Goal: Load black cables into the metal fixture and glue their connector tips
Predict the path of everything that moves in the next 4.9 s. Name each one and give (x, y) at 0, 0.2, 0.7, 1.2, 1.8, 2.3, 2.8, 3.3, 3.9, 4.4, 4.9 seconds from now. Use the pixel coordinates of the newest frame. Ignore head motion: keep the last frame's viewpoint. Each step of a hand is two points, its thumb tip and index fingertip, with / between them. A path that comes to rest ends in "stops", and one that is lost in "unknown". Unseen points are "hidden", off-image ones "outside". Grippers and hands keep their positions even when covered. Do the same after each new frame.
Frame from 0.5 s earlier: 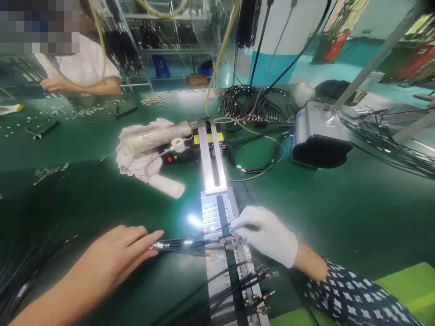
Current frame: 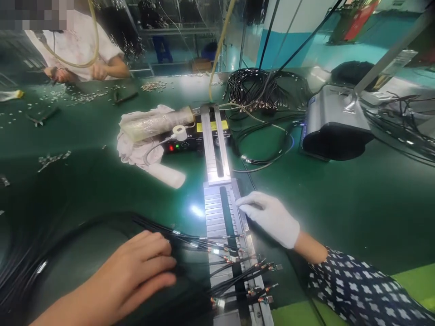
bunch of black cables: (102, 222) (109, 220) (115, 224) (82, 232) stops
black cable with metal connector: hidden hidden hidden (176, 230) (173, 222) (181, 217) (161, 207) (175, 226) (171, 216) (159, 197) (159, 197)
left hand: (171, 272)/(175, 266) (198, 242)/(205, 234) (223, 225)/(222, 229) (157, 253)/(153, 258) (191, 224)/(189, 227) (211, 220)/(210, 223) (172, 214)/(175, 210) (193, 238)/(200, 234) (192, 229)/(200, 220) (198, 203)/(211, 202) (197, 204)/(211, 202)
right hand: (242, 206)/(236, 208) (242, 205)/(235, 206) (231, 224)/(235, 225) (247, 215)/(245, 238) (229, 199)/(225, 181) (232, 223)/(231, 222) (235, 221)/(233, 224) (226, 231)/(225, 231) (227, 227)/(227, 205) (243, 197)/(239, 194) (243, 198)/(237, 196)

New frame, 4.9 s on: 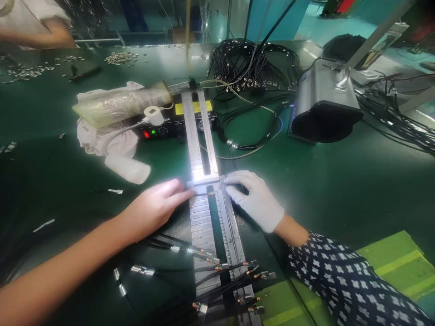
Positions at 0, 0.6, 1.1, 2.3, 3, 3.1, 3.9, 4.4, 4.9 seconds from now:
black cable with metal connector: (162, 235) (162, 235) (154, 239) (151, 205) (140, 208) (131, 207) stops
black cable with metal connector: hidden hidden hidden (165, 246) (165, 246) (162, 246) (157, 244) (150, 210) (152, 209)
left hand: (178, 198)/(194, 194) (176, 206)/(194, 197) (185, 254)/(184, 251) (186, 206)/(200, 201) (200, 216)/(205, 216) (195, 241)/(202, 239) (183, 249)/(183, 257) (187, 209)/(200, 207) (188, 210)/(199, 208)

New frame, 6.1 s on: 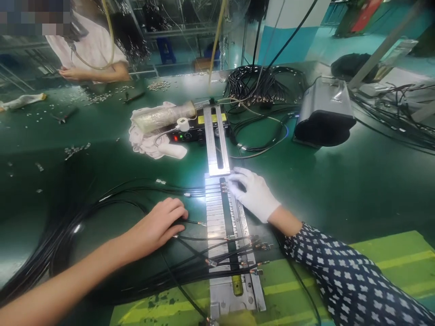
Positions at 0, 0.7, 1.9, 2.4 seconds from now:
black cable with metal connector: (170, 218) (178, 194) (179, 191) (173, 190)
left hand: (184, 222)/(184, 224) (207, 194)/(209, 198) (202, 199)/(213, 198) (190, 209)/(206, 203)
right hand: (232, 185)/(227, 183) (231, 184)/(227, 181) (232, 184)/(227, 180) (231, 194)/(228, 204)

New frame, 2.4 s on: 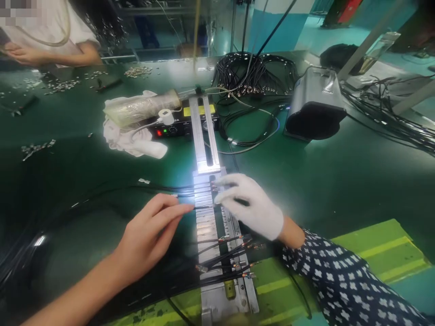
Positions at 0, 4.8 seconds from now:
left hand: (175, 216)/(192, 209) (390, 75)/(414, 40)

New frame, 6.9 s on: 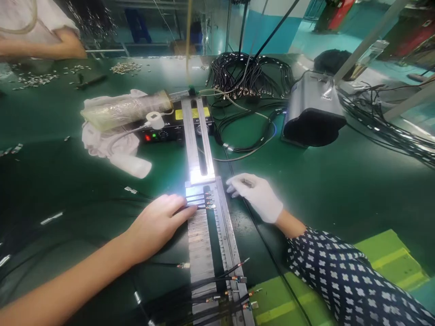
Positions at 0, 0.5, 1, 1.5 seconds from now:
black cable with metal connector: (163, 211) (167, 209) (168, 212) (152, 229)
left hand: (183, 212)/(194, 209) (183, 214)/(197, 211) (188, 217)/(201, 210) (186, 231)/(200, 220)
right hand: (227, 181)/(227, 186) (230, 182)/(227, 186) (229, 181)/(226, 186) (225, 210)/(216, 199)

